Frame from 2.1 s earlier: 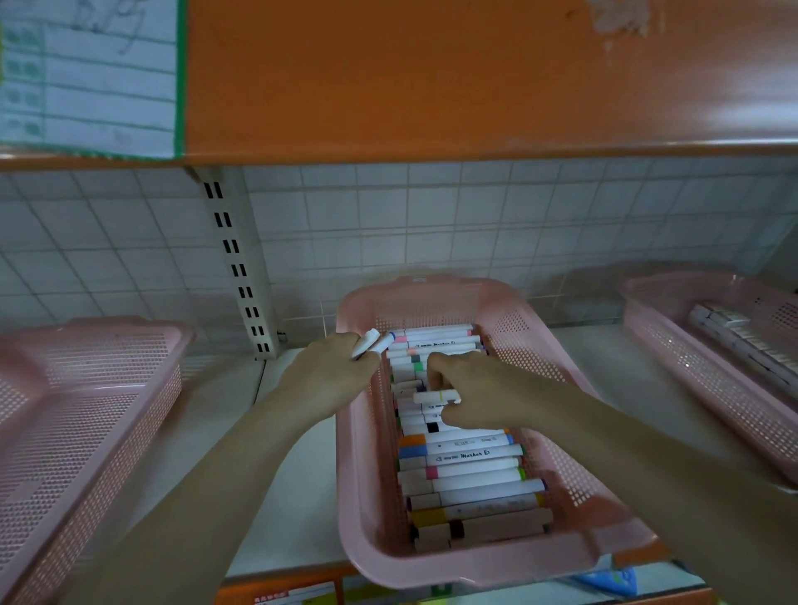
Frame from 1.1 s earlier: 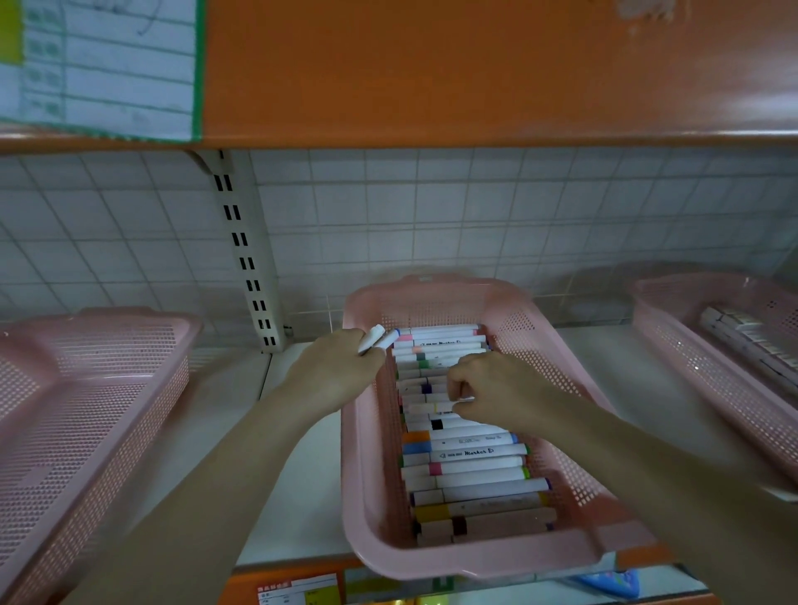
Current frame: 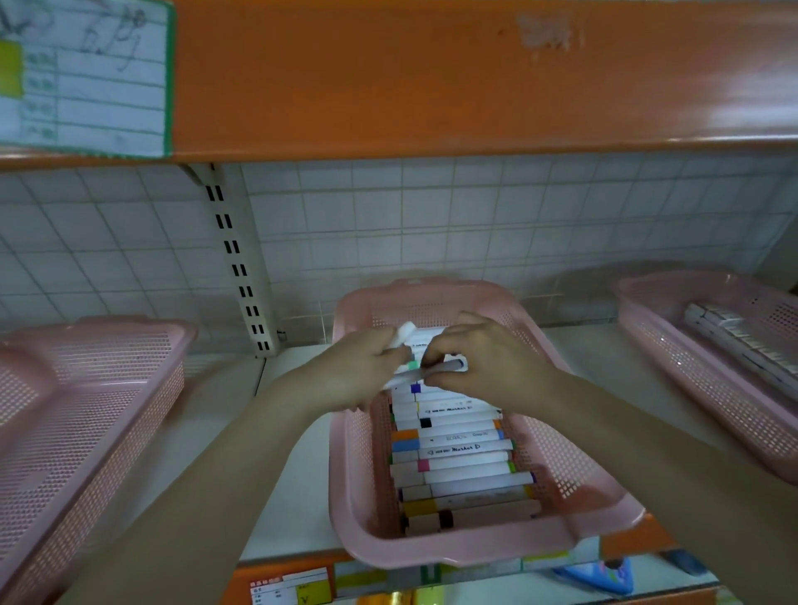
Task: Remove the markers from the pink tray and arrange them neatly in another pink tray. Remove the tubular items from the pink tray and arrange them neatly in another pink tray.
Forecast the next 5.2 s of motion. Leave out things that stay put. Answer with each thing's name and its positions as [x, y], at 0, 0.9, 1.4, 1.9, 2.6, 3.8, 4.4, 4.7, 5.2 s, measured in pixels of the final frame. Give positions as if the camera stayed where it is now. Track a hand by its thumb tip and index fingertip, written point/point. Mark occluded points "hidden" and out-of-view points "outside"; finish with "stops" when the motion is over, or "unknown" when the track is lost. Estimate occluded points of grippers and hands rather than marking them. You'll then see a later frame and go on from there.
white marker: [426, 372] [433, 405] [427, 407] [427, 407] [427, 407] hidden hidden hidden hidden
white marker: [399, 337] [391, 340] [414, 380] [438, 416] [428, 416] hidden hidden hidden hidden
left hand: [413, 341]/[405, 361] [394, 341]/[402, 346] [402, 385]/[393, 390] [393, 364]/[389, 363] [390, 377]/[381, 382] [131, 434]/[122, 450] outside outside outside
right hand: [422, 373]/[423, 365] [466, 406]/[464, 402] [422, 383]/[415, 353] [463, 415]/[458, 402] [457, 418]/[458, 411] [206, 430]/[228, 416] outside outside outside

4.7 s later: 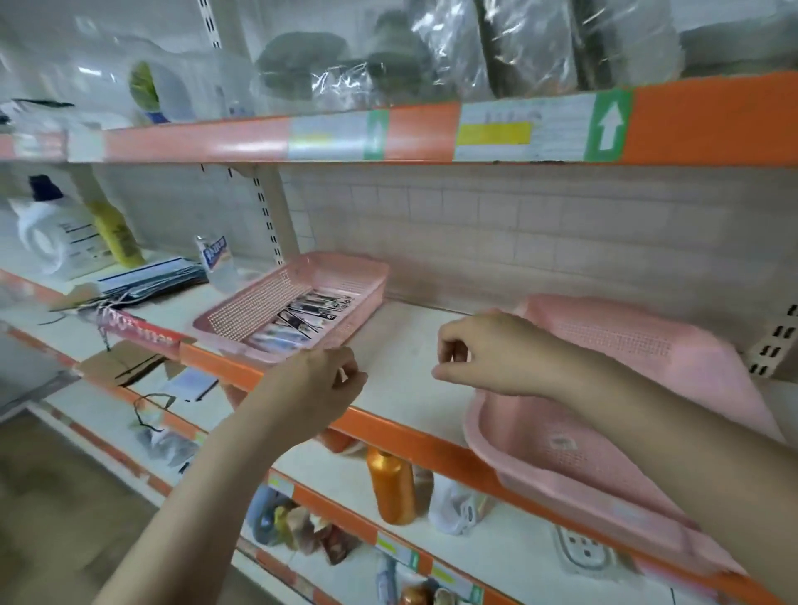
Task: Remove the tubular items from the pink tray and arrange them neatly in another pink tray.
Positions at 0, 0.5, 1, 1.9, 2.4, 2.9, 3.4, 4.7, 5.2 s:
black and white pen refill pack: hidden hidden [305, 305] [305, 305] [295, 308] [291, 306] [342, 266] [638, 361] [604, 345]
black pen refill pack with barcode: hidden hidden hidden [304, 313] [290, 318] [289, 313] [337, 269] [631, 365] [597, 350]
bunch of slim pen refill packs: [289, 329] [289, 329] [307, 336] [271, 302] [248, 285] [256, 278] [323, 259] [539, 325] [544, 319]
left hand: [366, 369]/[358, 380] [262, 313]/[264, 317] [283, 337]/[297, 320] [284, 292]/[286, 295] [260, 278]/[251, 289] [261, 273]/[258, 282] [331, 250]/[329, 260] [522, 329]/[531, 335] [529, 323]/[536, 329]
right hand: [434, 369]/[445, 367] [348, 310]/[355, 309] [311, 305]/[320, 303] [329, 298]/[329, 306] [312, 324]/[320, 312] [306, 314]/[316, 313] [343, 274]/[370, 274] [643, 367]/[655, 370] [617, 348]/[622, 348]

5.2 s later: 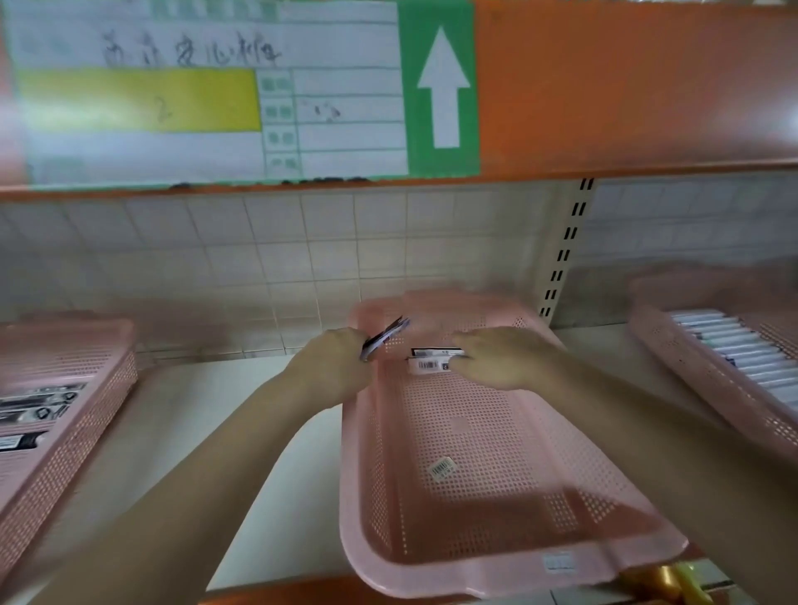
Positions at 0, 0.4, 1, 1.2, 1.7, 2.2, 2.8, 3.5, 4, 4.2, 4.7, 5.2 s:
black and white pen refill pack: [436, 355] [424, 364] [422, 366] [422, 366] [427, 362] [419, 360] [423, 360] [434, 360] [445, 359] stops
black pen refill pack with barcode: [433, 365] [430, 370] [425, 395] [426, 389] [429, 372] stops
lavender pen refill pack: hidden hidden hidden hidden hidden hidden hidden [406, 377] [439, 382] [443, 401] [430, 388] [432, 388]
lavender pen refill pack: hidden hidden hidden hidden hidden hidden hidden hidden [370, 340] [376, 344] [387, 354] [409, 378]
bunch of slim pen refill packs: [372, 347] [371, 323] [377, 328] [379, 328] [371, 325] [373, 329] [383, 331] [381, 383] [365, 344] [371, 349] [376, 353] [395, 365]
left hand: [356, 359]/[365, 361] [366, 332]/[370, 339] [372, 336]/[372, 345] [371, 339]/[373, 344] [363, 336]/[360, 349] [365, 338]/[366, 349] [390, 342]/[377, 340] [452, 353]/[416, 378] [393, 320]/[389, 335] [394, 328]/[391, 341] [400, 327]/[400, 338] [431, 356]/[424, 371]
right hand: [449, 356]/[450, 349] [465, 373]/[446, 356] [459, 399]/[455, 383] [465, 392]/[456, 375] [462, 375]/[463, 376] [458, 366]/[446, 367] [476, 371]/[443, 370] [447, 353]/[441, 345] [491, 373]/[489, 382] [492, 381]/[477, 377] [476, 382]/[464, 382] [443, 368]/[437, 349]

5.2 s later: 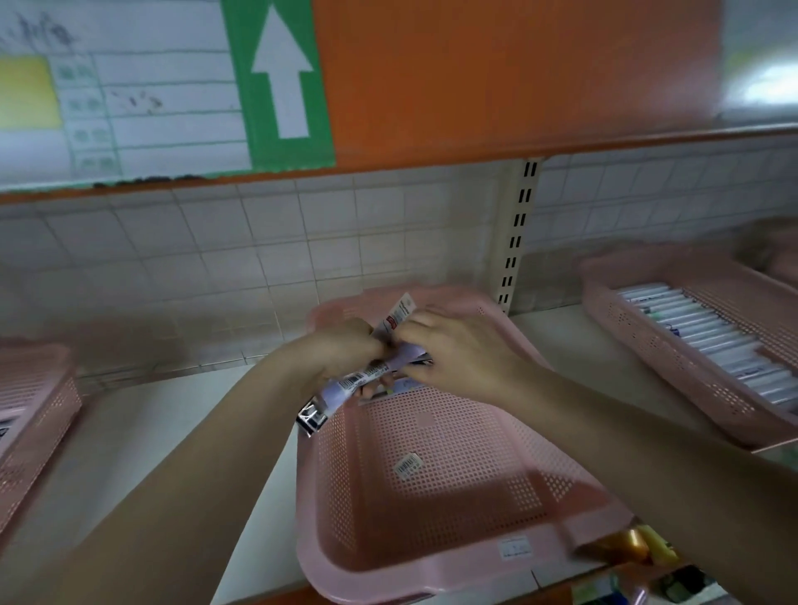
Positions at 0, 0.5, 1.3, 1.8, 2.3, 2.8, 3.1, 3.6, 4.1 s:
lavender pen refill pack: [368, 378] [407, 407] [394, 395] stops
pale pink pen refill pack: hidden [323, 350] [334, 354] [368, 379] [395, 377] [401, 422] [400, 411] stops
black pen refill pack with number 5: hidden hidden hidden hidden hidden hidden [350, 376] [367, 392] [411, 442]
bunch of slim pen refill packs: [354, 365] [321, 349] [331, 359] [358, 384] [339, 366] [332, 362] [341, 371] [359, 391] [354, 364]
left hand: [391, 353]/[384, 368] [338, 316]/[343, 329] [351, 319]/[361, 314] [403, 341]/[374, 373] [361, 330]/[357, 354] [356, 333]/[353, 371] [363, 356]/[353, 365] [393, 362]/[392, 385] [369, 334]/[373, 351]
right hand: [403, 364]/[396, 346] [454, 402]/[459, 396] [431, 382]/[427, 382] [405, 354]/[386, 339] [436, 383]/[431, 378] [439, 416]/[432, 408] [439, 398]/[433, 400] [412, 357]/[401, 344] [451, 412]/[449, 409]

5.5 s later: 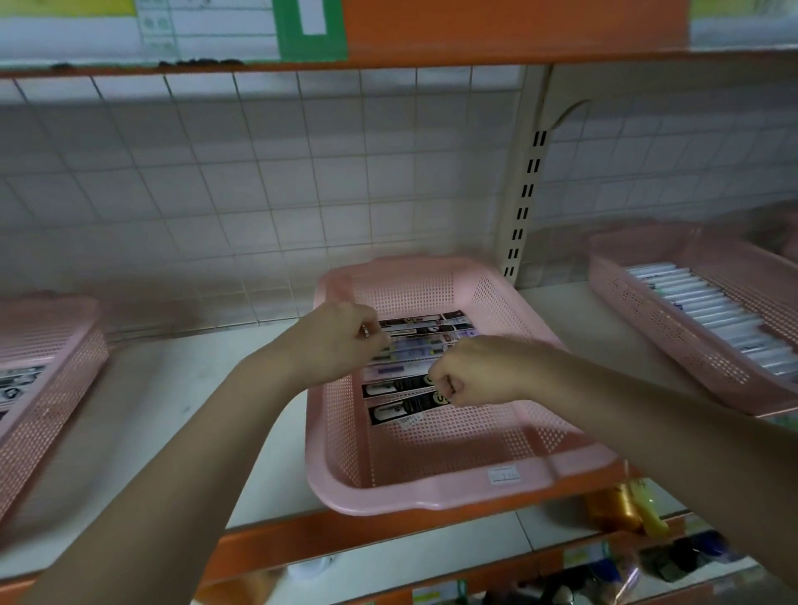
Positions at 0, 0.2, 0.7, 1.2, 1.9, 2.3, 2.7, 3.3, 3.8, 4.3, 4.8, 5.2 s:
bunch of black pen refill packs: [12, 390] [12, 390] [12, 390] [12, 390] outside outside outside outside [191, 319] [328, 321] [351, 316] [359, 315]
white and green pen refill pack: hidden hidden [12, 377] [12, 377] [12, 377] [5, 373] outside outside [281, 320] [426, 349] [412, 384] [419, 393]
black pen refill pack with white back: hidden hidden hidden hidden hidden hidden hidden hidden [279, 328] [347, 363] [410, 396] hidden
left hand: [388, 328]/[379, 339] [367, 321]/[363, 336] [219, 297]/[218, 319] outside outside/[32, 385] outside outside outside [203, 315]/[201, 326] [337, 314]/[341, 324] [363, 309]/[361, 324] [371, 308]/[371, 321]
right hand: [457, 389]/[450, 394] [448, 386]/[447, 392] [345, 330]/[354, 335] outside/[10, 363] outside [33, 380]/[31, 349] [32, 378]/[32, 380] [21, 329]/[47, 321] [287, 327]/[314, 315] [436, 362]/[449, 366] [435, 387]/[430, 373] [443, 390]/[432, 380]

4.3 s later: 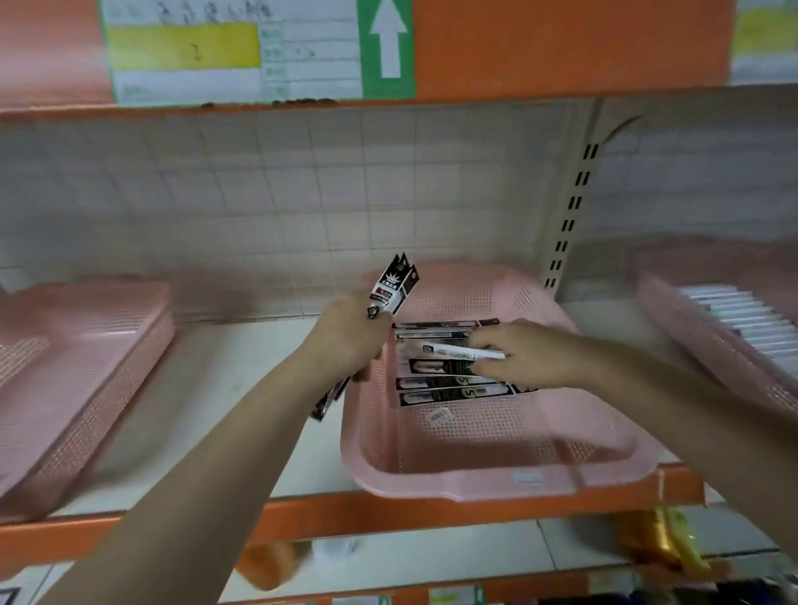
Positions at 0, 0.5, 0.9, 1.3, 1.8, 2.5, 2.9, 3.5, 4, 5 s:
bunch of black pen refill packs: [372, 318] [393, 316] [400, 315] [397, 322] [396, 323] [397, 324] [398, 325] [397, 325] [399, 324] [412, 342]
white and green pen refill pack: [461, 353] [445, 385] [451, 393] [455, 411] [453, 401] [449, 395] [450, 418] [466, 417] [456, 420] [456, 420]
black pen refill pack with white back: [381, 360] [442, 396] hidden hidden hidden hidden hidden [439, 406] [445, 442] [483, 435]
left hand: [380, 313]/[383, 322] [404, 310]/[402, 323] [412, 309]/[411, 322] [410, 317]/[407, 330] [407, 317]/[404, 332] [409, 320]/[410, 328] [409, 320]/[413, 327] [408, 319]/[407, 331] [408, 322]/[410, 329] [446, 333]/[439, 365]
right hand: [471, 367]/[483, 371] [468, 391]/[464, 377] [476, 395]/[465, 384] [481, 407]/[469, 406] [487, 413]/[491, 408] [477, 409]/[473, 390] [469, 436]/[475, 415] [459, 405]/[478, 415] [480, 440]/[474, 432] [470, 364]/[461, 361]

